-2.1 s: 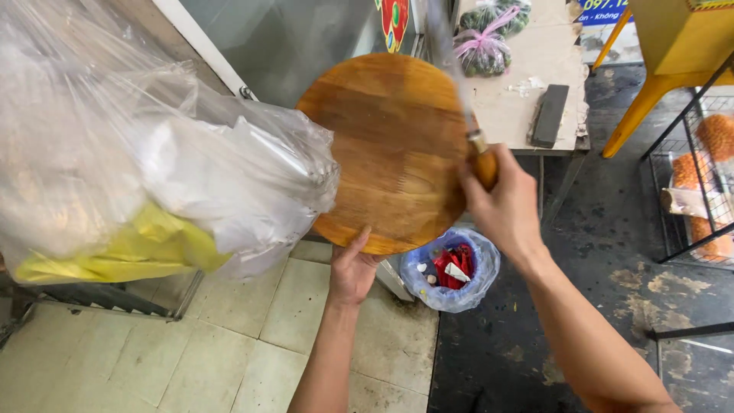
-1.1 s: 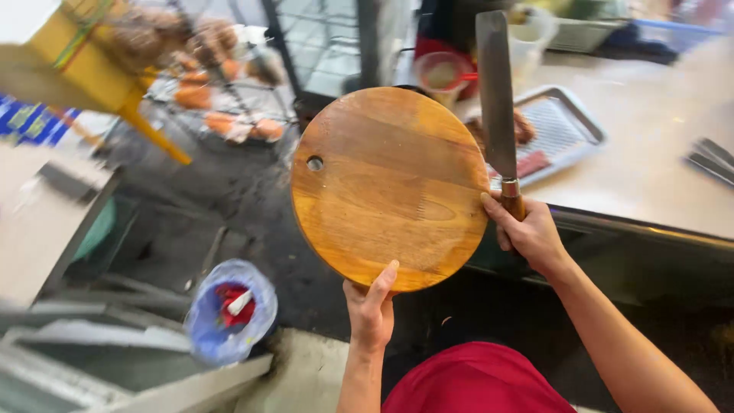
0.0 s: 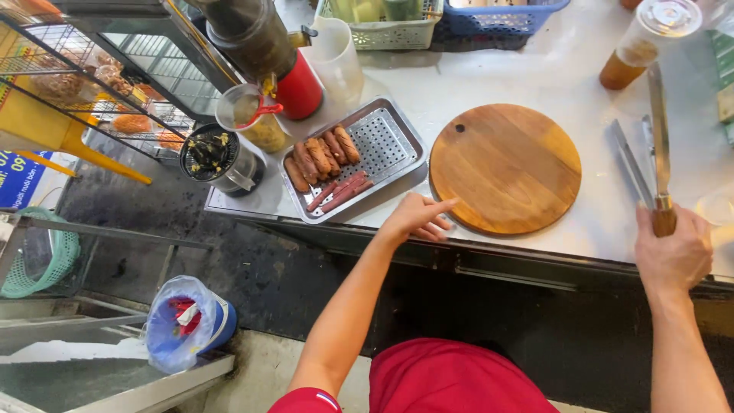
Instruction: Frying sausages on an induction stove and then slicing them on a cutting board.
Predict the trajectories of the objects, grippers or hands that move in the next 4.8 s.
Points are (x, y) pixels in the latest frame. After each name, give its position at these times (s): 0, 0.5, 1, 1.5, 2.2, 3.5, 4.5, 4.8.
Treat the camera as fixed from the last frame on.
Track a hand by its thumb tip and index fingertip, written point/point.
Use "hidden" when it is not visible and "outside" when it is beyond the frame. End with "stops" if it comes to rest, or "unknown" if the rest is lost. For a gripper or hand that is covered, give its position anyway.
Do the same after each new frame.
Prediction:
long knife with wooden handle: (661, 155) (589, 178) (562, 168) (534, 166) (523, 166) (516, 167) (553, 194) (552, 194)
metal tongs: (642, 166) (649, 147) stops
thick rough brown sausage: (346, 145) (361, 163) (474, 166) (519, 164) (517, 157) (521, 154) (552, 158) (552, 158)
reddish scored sausage: (335, 148) (335, 148) (335, 148) (335, 148) (335, 148) (335, 148) (350, 150) (369, 139)
left hand: (450, 195)/(446, 201) (367, 176)/(362, 131) (472, 192)/(482, 128) (509, 190)/(508, 159) (508, 187)/(511, 159) (505, 188)/(504, 163) (356, 174)/(340, 137) (377, 166)/(364, 127)
right hand: (637, 216)/(660, 215) (564, 233)/(576, 230) (549, 225)/(553, 215) (545, 209)/(548, 194) (534, 206)/(538, 195) (531, 213)/(529, 202) (561, 237)/(562, 232) (561, 236)/(562, 232)

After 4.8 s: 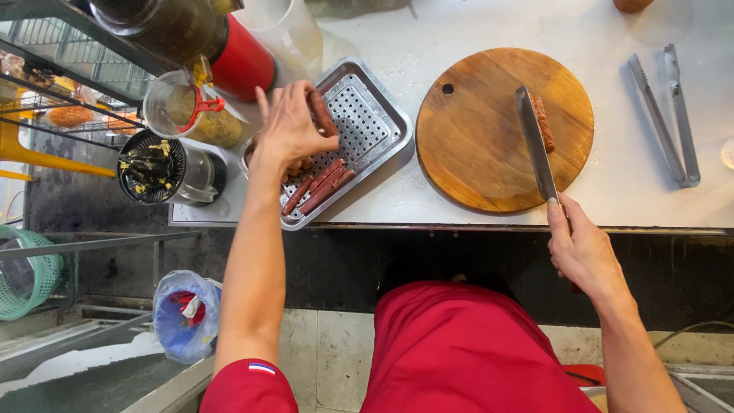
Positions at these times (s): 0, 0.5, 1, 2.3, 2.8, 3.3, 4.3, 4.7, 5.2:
long knife with wooden handle: (539, 155) (510, 155) (504, 148) (505, 158) (498, 143) (527, 165) (536, 140) (521, 141) (514, 133)
reddish scored sausage: (322, 114) (496, 138) (496, 135) (494, 129) (497, 131) (508, 117) (545, 103) stops
rough orange-brown sausage: (283, 155) (283, 155) (283, 155) (283, 155) (283, 155) (283, 155) (451, 132) (509, 135) (511, 128)
left hand: (340, 142)/(317, 95) (494, 168)/(480, 115) (485, 162)/(486, 133) (486, 159)/(485, 133) (487, 162)/(486, 135) (486, 148)/(480, 120) (456, 160)/(445, 101) (503, 162)/(499, 124) (501, 159)/(497, 129)
right hand: (549, 206)/(551, 196) (526, 203)/(530, 190) (519, 196)/(522, 183) (524, 207)/(526, 193) (515, 190)/(513, 180) (549, 220)/(547, 205) (552, 190)/(552, 184) (540, 190)/(542, 180) (535, 182)/(535, 166)

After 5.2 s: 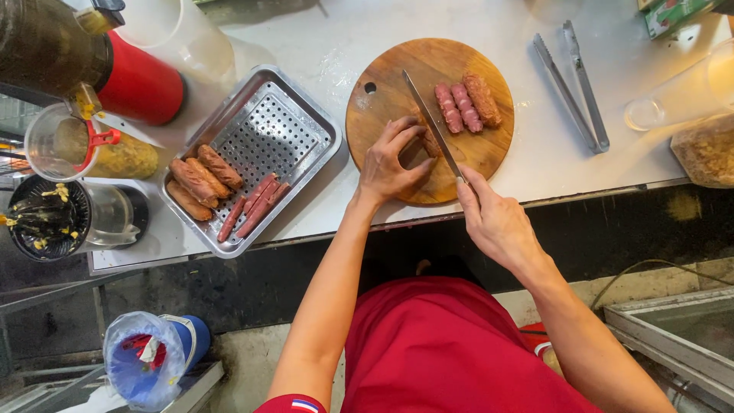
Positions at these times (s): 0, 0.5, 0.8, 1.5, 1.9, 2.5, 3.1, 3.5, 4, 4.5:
long knife with wooden handle: (437, 134) (442, 149) (439, 154) (446, 165) (439, 149) (447, 160) (452, 140) (432, 138) (427, 132) (415, 126)
rough orange-brown sausage: (427, 135) (427, 133) (426, 132) (431, 136) (435, 132) (413, 126) (431, 107) stops
dark brown scored sausage: (220, 166) (220, 166) (220, 166) (220, 166) (220, 166) (220, 166) (217, 148) (379, 139) (410, 124) (406, 124)
left hand: (431, 160)/(422, 129) (428, 161)/(418, 129) (426, 163)/(419, 132) (427, 164)/(420, 135) (432, 169)/(425, 136) (416, 161)/(410, 118) (243, 167)/(218, 120) (396, 165)/(376, 109) (408, 152)/(401, 121) (409, 151)/(402, 123)
right hand: (462, 187)/(463, 166) (462, 199)/(463, 181) (463, 204)/(466, 187) (466, 214)/(467, 195) (461, 199)/(458, 181) (468, 214)/(467, 197) (470, 189)/(476, 178) (454, 185)/(458, 169) (449, 181)/(452, 163) (440, 178)/(443, 160)

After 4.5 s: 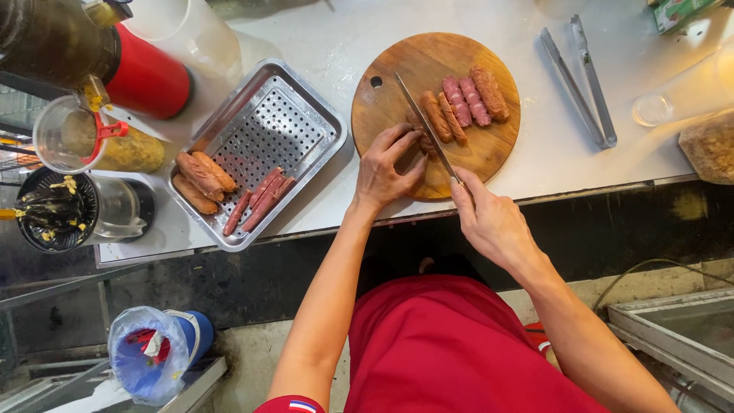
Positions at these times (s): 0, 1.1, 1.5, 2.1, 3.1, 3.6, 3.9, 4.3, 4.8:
long knife with wooden handle: (430, 135) (438, 149) (435, 153) (450, 161) (454, 149) (447, 142) (440, 137) (447, 157) (445, 153)
dark brown scored sausage: (422, 134) (421, 132) (420, 131) (461, 113) stops
pinkish-brown scored sausage: (200, 176) (200, 176) (200, 176) (200, 176) (425, 152) (435, 130) (432, 128) (432, 127) (433, 121)
left hand: (423, 160)/(417, 132) (426, 161)/(416, 131) (423, 161)/(411, 133) (349, 141)/(333, 118) (438, 171)/(413, 122) (429, 159)/(423, 132) stops
right hand: (456, 188)/(458, 169) (462, 200)/(462, 182) (458, 200)/(457, 182) (472, 216)/(476, 195) (476, 197)/(478, 182) (469, 190)/(472, 174) (464, 188)/(465, 171) (471, 207)/(472, 191) (468, 202)/(468, 190)

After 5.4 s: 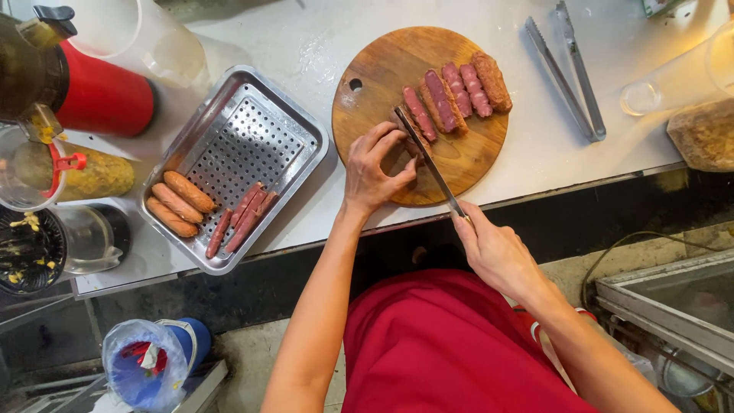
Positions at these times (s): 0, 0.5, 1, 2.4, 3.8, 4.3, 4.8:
long knife with wooden handle: (435, 171) (466, 154) (443, 175) (426, 153) (436, 166) (426, 153) (441, 179)
pinkish-brown scored sausage: (413, 123) (428, 138) stops
smooth orange sausage: (189, 192) (189, 192) (209, 199) (415, 168) (416, 152) (415, 151) (371, 133)
left hand: (412, 163)/(400, 136) (392, 157)/(385, 124) (233, 210)/(197, 170) (421, 173)/(407, 144) (421, 172)/(408, 139) (423, 178)/(409, 143) (407, 152)/(384, 125)
right hand: (459, 218)/(457, 201) (485, 225)/(486, 201) (475, 223)/(477, 202) (454, 207)/(457, 184) (459, 222)/(459, 201) (447, 206)/(449, 184) (459, 230)/(463, 207)

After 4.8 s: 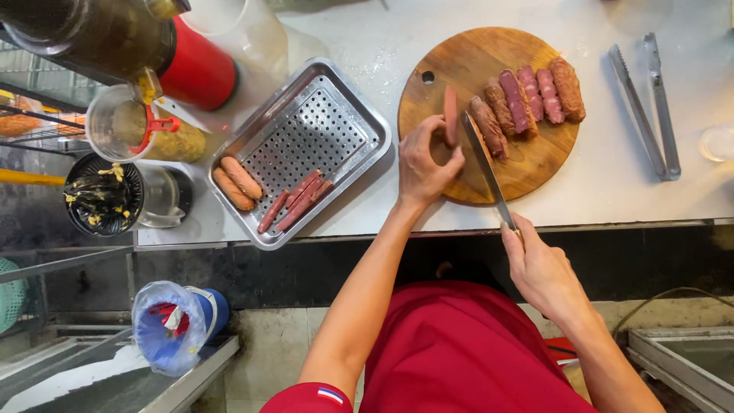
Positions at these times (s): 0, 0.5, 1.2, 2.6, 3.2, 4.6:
long knife with wooden handle: (492, 181) (497, 165) (484, 160) (441, 150) (444, 152) (446, 162)
smooth pale orange sausage: (241, 178) (248, 168) (426, 136) (434, 152) stops
left hand: (462, 152)/(446, 123) (298, 140)/(286, 140) (432, 144)/(414, 137) (432, 161)/(427, 138) stops
right hand: (505, 231)/(508, 213) (500, 226)/(506, 203) (492, 212)/(496, 195) (460, 202)/(465, 180) (461, 203)/(468, 182) (463, 214)/(466, 195)

